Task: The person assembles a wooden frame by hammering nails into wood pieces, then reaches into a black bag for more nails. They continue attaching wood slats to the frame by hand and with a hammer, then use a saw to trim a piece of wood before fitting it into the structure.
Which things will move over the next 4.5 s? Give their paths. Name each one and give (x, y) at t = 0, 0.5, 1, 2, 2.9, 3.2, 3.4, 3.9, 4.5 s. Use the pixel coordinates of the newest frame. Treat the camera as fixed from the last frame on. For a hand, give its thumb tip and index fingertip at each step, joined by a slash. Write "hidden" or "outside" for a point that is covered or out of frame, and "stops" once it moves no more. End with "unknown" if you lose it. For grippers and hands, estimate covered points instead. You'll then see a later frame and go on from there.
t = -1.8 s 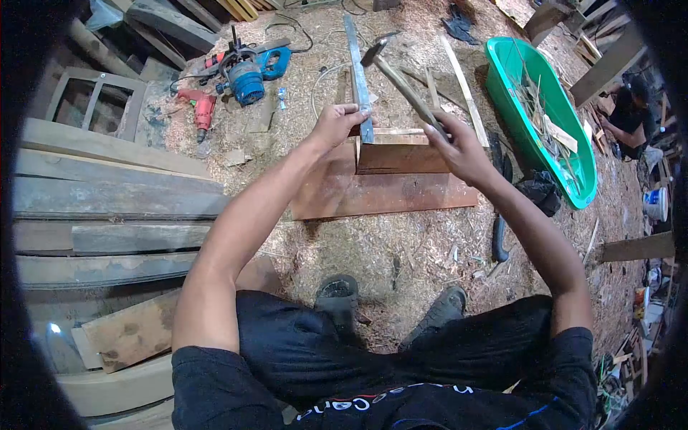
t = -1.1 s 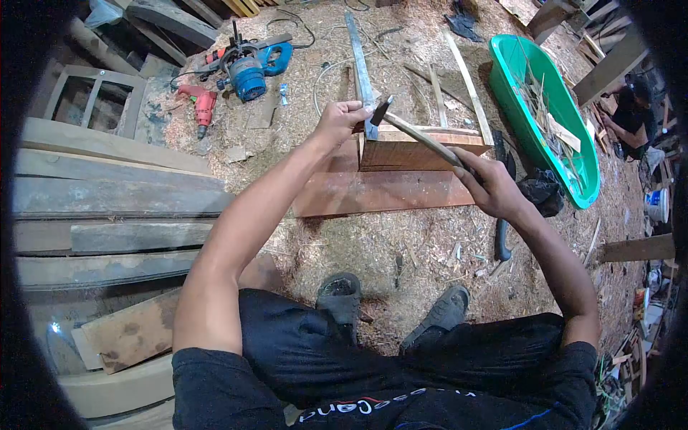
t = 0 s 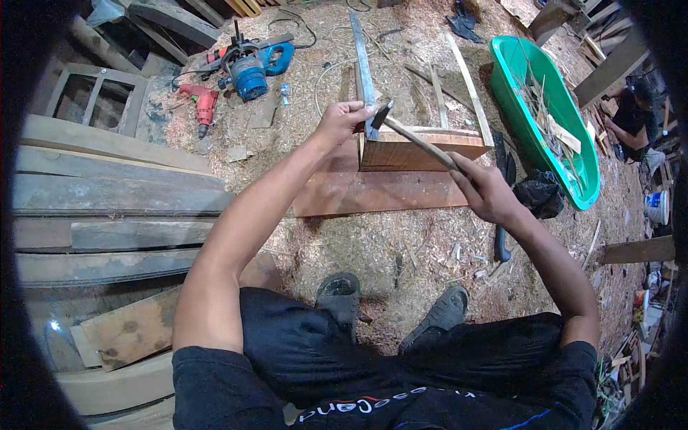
wooden-handled hammer: (421, 143) (421, 143) (430, 129) (427, 138) (425, 140) (423, 140) (431, 128) (434, 131) (427, 137)
right hand: (458, 177)/(452, 155) (458, 173)/(453, 150) (458, 167)/(454, 145) (454, 174)/(450, 150) (455, 173)/(449, 150) (456, 174)/(450, 150) (464, 169)/(460, 143) (460, 171)/(457, 147) (456, 177)/(451, 155)

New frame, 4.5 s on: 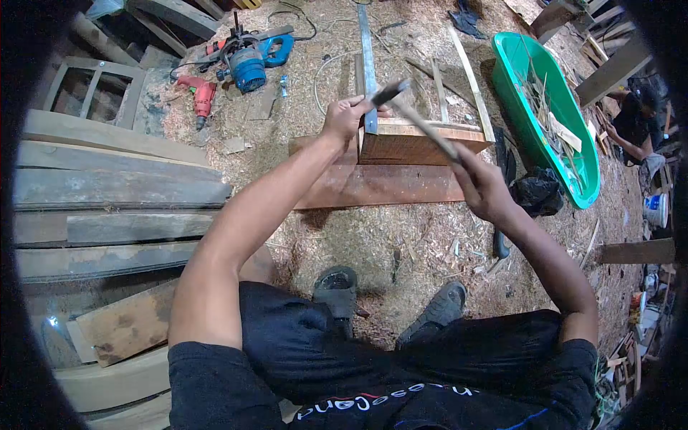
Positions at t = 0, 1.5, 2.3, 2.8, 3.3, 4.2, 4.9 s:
wooden-handled hammer: (428, 130) (420, 145) (456, 89) (438, 98) (490, 115) (476, 122) (470, 115)
four-legged wooden frame: (418, 135) (417, 135) (420, 137) (417, 132) (408, 139) (415, 146) (393, 144)
left hand: (374, 97)/(383, 103) (372, 98)/(381, 102) (369, 92)/(383, 113) (380, 131)/(375, 122) (448, 168)/(443, 142) (452, 174)/(456, 145) (400, 181)/(420, 157)
right hand: (457, 171)/(452, 148) (454, 174)/(450, 149) (452, 122)/(455, 120) (442, 125)/(445, 118) (473, 116)/(464, 124) (461, 127)/(455, 130) (452, 134)/(447, 137)

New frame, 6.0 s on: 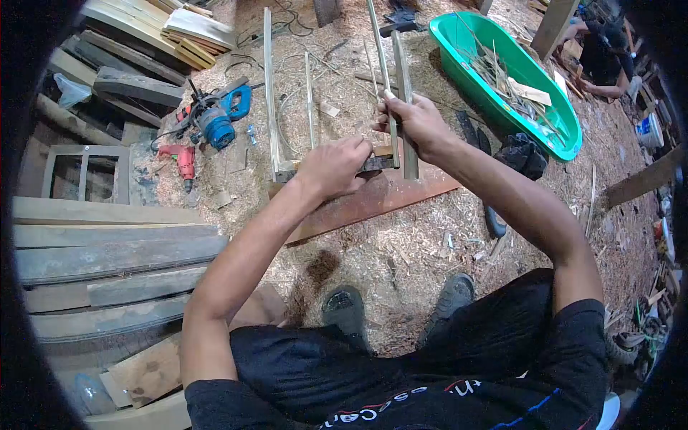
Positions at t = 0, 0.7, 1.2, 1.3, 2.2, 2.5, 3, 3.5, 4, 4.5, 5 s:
wooden-handled hammer: (405, 91) (403, 91) (397, 94) (393, 90) (383, 94) (385, 93) (336, 130) (337, 89) (349, 154) (357, 102) (403, 88)
four-legged wooden frame: (331, 150) (331, 155) (329, 153) (333, 156) (396, 174) (371, 169) (361, 170) (363, 168) (358, 167) (370, 163) (327, 151)
left hand: (357, 176)/(359, 153) (353, 178)/(358, 155) (352, 182)/(352, 157) (358, 183)/(352, 156) (369, 184)/(362, 150) (332, 171)/(330, 154) (327, 170)/(324, 156) (331, 176)/(327, 152) (333, 174)/(322, 147) (338, 170)/(333, 147) (341, 165)/(341, 143)
right hand: (385, 94)/(378, 101) (381, 91)/(380, 102) (377, 94)/(374, 103) (373, 91)/(372, 102) (361, 93)/(359, 107) (377, 109)/(383, 119) (366, 166)/(365, 152) (359, 135)/(363, 125) (385, 174)/(384, 165) (382, 143)/(395, 141) (384, 94)/(373, 113)

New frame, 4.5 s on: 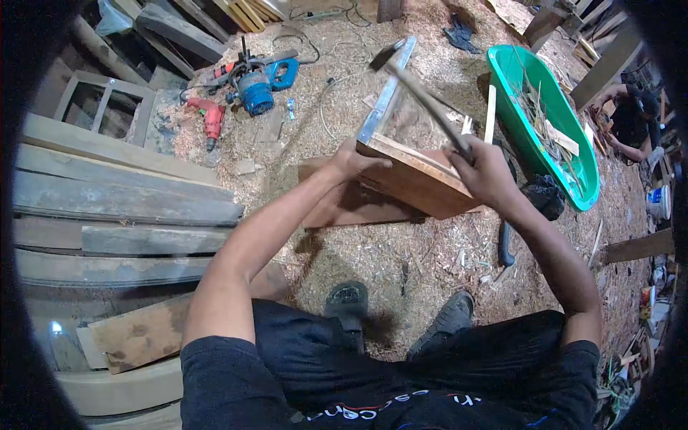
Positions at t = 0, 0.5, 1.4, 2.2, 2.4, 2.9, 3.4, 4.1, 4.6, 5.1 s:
wooden-handled hammer: (433, 109) (483, 111) (477, 107) (477, 112) (477, 113) (493, 112) (509, 123) (521, 122) (525, 121) (528, 119)
four-legged wooden frame: (419, 169) (377, 145) (384, 139) (390, 165) (392, 166) (399, 154) stops
left hand: (389, 167)/(386, 143) (403, 164)/(407, 142) (433, 165)/(427, 138) (318, 126)/(352, 139) (337, 114)/(353, 129) (341, 97)/(358, 119) (341, 105)/(361, 129) (316, 82)/(347, 120) (312, 81)/(345, 119) (322, 71)/(356, 112)
right hand: (448, 154)/(457, 155) (467, 111)/(448, 125) (464, 119)/(450, 119) (463, 125)/(459, 131) (465, 127)/(462, 131) (482, 118)/(471, 122) (504, 114)/(487, 122) (519, 108)/(505, 114) (521, 112)/(511, 113) (524, 110)/(508, 108)

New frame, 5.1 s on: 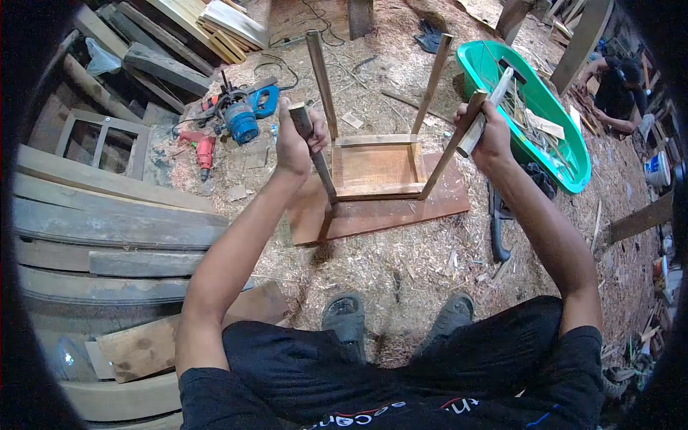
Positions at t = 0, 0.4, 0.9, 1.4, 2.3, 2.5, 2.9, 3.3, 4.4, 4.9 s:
wooden-handled hammer: (489, 107) (490, 105) (494, 104) (522, 92) (508, 84) (482, 127) (446, 180) (457, 192) (473, 204) (473, 204)
long thin wooden slat: (419, 106) (419, 106) (419, 106) (419, 106) (419, 106) (419, 106) (419, 106) (419, 106) (461, 116) (500, 83)
left hand: (277, 98)/(313, 130) (261, 98)/(320, 120) (290, 99)/(311, 124) (282, 97)/(313, 125) (291, 137)/(320, 121) (342, 190)/(327, 167) (344, 209)/(338, 194) (371, 222)/(361, 220) (419, 207)/(416, 175) (417, 209)/(414, 178)
right hand: (483, 99)/(467, 101) (485, 94)/(468, 100) (486, 91)/(468, 94) (501, 82)/(495, 91) (494, 89)/(488, 106) (469, 136)/(470, 146) (440, 192)/(442, 196) (453, 196)/(460, 191) (466, 140)/(468, 136) (489, 98)/(486, 102)

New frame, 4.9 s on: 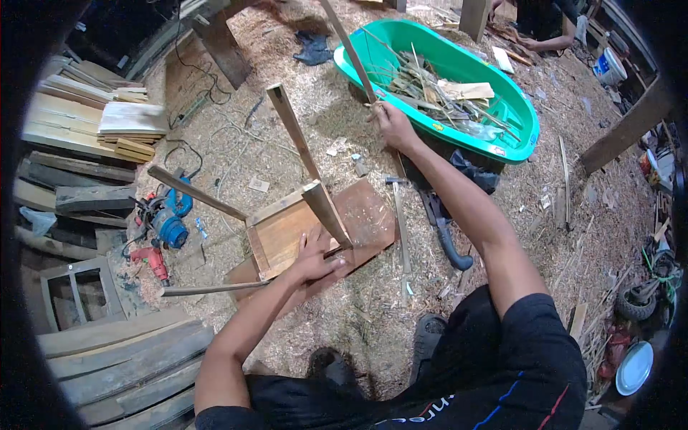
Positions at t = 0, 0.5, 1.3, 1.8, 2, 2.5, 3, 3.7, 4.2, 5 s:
long thin wooden slat: (371, 95) (311, 55) (228, 149) (287, 188) (317, 191) (332, 187) (337, 196) (345, 176) (342, 191) (341, 194)
left hand: (342, 265)/(330, 231) (238, 98)/(255, 94) (205, 144)/(218, 146) (244, 159)/(262, 162) (239, 146)/(263, 153) (278, 152)/(321, 167) (306, 176)/(333, 195) (267, 163)/(325, 176) (301, 189)/(329, 195) (299, 185)/(326, 190)
right hand: (373, 109)/(374, 113) (317, 55)/(303, 77) (234, 109)/(250, 102) (251, 104)/(259, 112) (276, 108)/(284, 115) (284, 111)/(290, 113) (284, 107)/(289, 113) (297, 97)/(295, 106) (287, 105)/(288, 110) (281, 108)/(281, 111)

